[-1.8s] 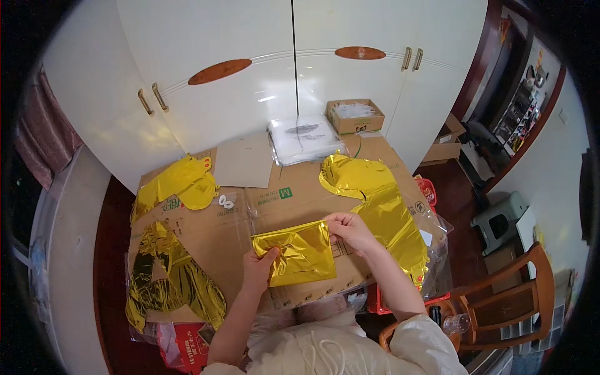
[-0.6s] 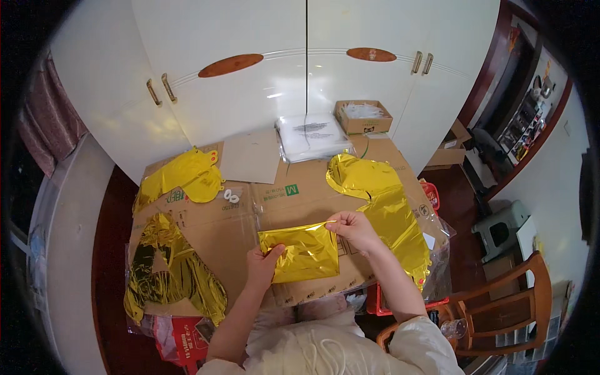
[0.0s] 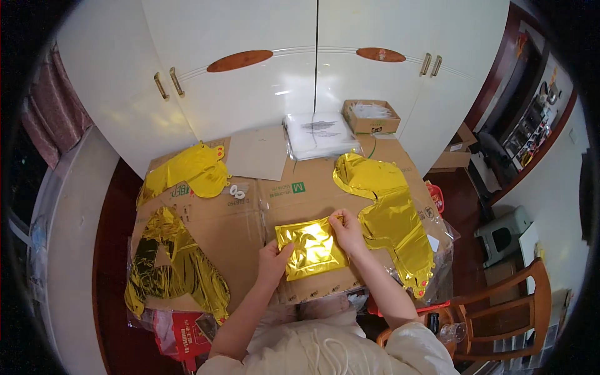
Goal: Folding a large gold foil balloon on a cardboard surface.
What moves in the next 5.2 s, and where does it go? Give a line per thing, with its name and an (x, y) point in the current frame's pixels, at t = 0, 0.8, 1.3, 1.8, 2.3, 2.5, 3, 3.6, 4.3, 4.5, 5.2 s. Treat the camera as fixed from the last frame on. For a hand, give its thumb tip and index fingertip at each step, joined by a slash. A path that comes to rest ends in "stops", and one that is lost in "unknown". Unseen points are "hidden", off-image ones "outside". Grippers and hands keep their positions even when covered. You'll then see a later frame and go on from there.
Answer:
left hand: (291, 243)/(290, 236) (314, 258)/(300, 232) (328, 272)/(309, 238) (328, 274)/(307, 238) (329, 276)/(302, 239) (326, 276)/(300, 240) (317, 268)/(296, 232) (279, 268)/(276, 247) (283, 271)/(283, 254) (293, 262)/(287, 238) (303, 278)/(282, 237)
right hand: (329, 217)/(332, 216) (327, 221)/(331, 215) (330, 223)/(335, 216) (331, 227)/(332, 214) (312, 249)/(310, 228) (311, 249)/(309, 227) (309, 251)/(317, 221) (307, 255)/(308, 225) (306, 256)/(300, 235) (306, 257)/(299, 235) (306, 259)/(314, 224)

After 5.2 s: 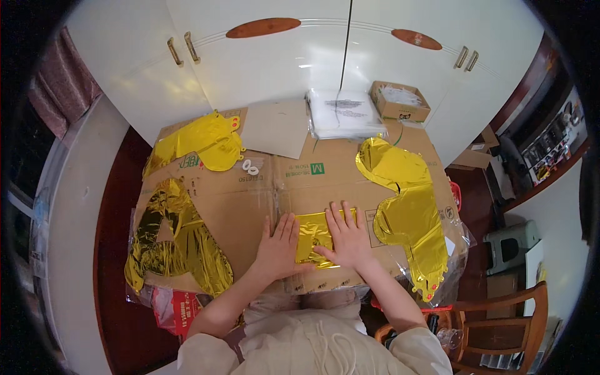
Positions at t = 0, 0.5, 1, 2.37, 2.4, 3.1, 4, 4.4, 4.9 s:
left hand: (311, 266)/(293, 221) (325, 262)/(313, 218) (324, 262)/(315, 220) (325, 261)/(325, 224) (325, 261)/(325, 224) (326, 261)/(324, 223) (326, 262)/(322, 223) (324, 263)/(317, 220) (308, 263)/(294, 215)
right hand: (317, 246)/(329, 210) (316, 249)/(327, 211) (357, 215)/(351, 201) (353, 211)/(352, 212) (354, 211)/(352, 212) (333, 212)/(339, 209) (329, 231)/(334, 208) (320, 245)/(331, 211) (320, 244)/(333, 209)

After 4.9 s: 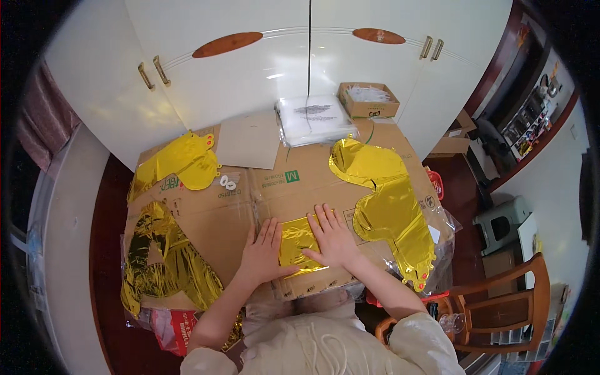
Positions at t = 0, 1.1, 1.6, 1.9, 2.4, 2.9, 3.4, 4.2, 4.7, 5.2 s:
left hand: (295, 268)/(275, 224) (310, 273)/(302, 227) (310, 274)/(302, 228) unknown
right hand: (304, 249)/(312, 213) (340, 227)/(331, 219) (337, 228)/(329, 220) (329, 214)/(321, 208) (330, 214)/(318, 211) (326, 215)/(318, 212) (326, 214)/(324, 213) (332, 217)/(331, 223) (323, 219)/(324, 214) (323, 215)/(326, 214)

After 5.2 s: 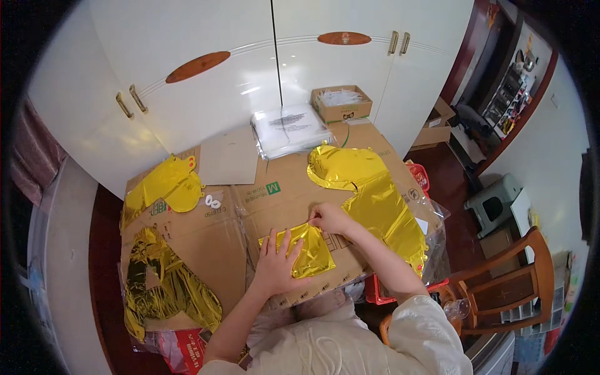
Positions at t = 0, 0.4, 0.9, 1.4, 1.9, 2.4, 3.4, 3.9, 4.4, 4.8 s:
left hand: (309, 279)/(300, 240) (309, 280)/(298, 239) (311, 280)/(294, 238) (283, 278)/(271, 234) (270, 243)/(266, 226) (270, 273)/(278, 267) unknown
right hand: (309, 222)/(312, 221) (305, 233)/(307, 214) (298, 269)/(302, 228) (308, 267)/(298, 223) (304, 228)/(300, 219) (322, 265)/(308, 257) (298, 258)/(297, 230) (299, 255)/(303, 225) (330, 234)/(326, 219) (343, 263)/(338, 253)

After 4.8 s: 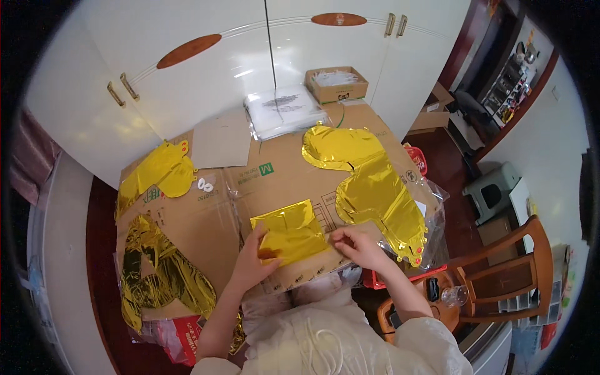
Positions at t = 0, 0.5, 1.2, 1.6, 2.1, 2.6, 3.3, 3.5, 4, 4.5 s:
folded gold foil balloon: (289, 234) (292, 250) (292, 250) (292, 250) (291, 252) (291, 252) (290, 251) stops
left hand: (280, 260)/(262, 225) (279, 301)/(277, 272) (294, 294)/(295, 274) (288, 286)/(279, 259) (283, 272)/(269, 246) (279, 266)/(275, 262) (279, 258)/(272, 257) (277, 257)/(271, 255) (274, 253)/(264, 246) (306, 297)/(292, 257)
right hand: (338, 245)/(333, 235) (340, 269)/(336, 261) (327, 257)/(328, 239) (324, 258)/(323, 239) (324, 261)/(321, 242) (320, 264)/(320, 235) (323, 278)/(315, 268) (324, 276)/(314, 266) (322, 278)/(313, 265) (321, 284)/(313, 265)

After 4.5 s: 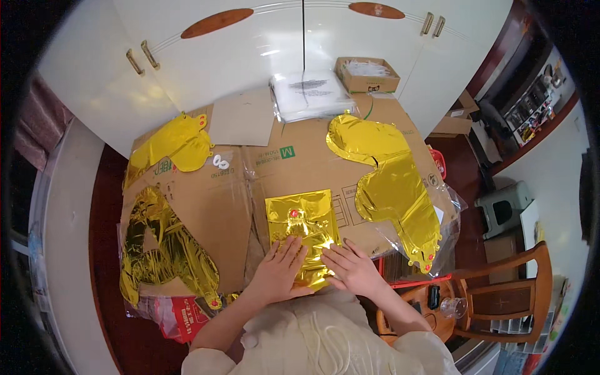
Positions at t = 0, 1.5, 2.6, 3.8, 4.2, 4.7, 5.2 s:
left hand: (312, 289)/(304, 247) (285, 275)/(289, 263) (284, 248)/(275, 253) (277, 248)/(271, 239) (325, 270)/(309, 236) (329, 275)/(319, 236) (328, 277)/(319, 237)
right hand: (328, 278)/(324, 258) (340, 265)/(331, 256) (335, 240)/(339, 232) (336, 239)/(337, 236) (337, 240)/(335, 235) (336, 240)/(335, 235) (342, 245)/(348, 232)

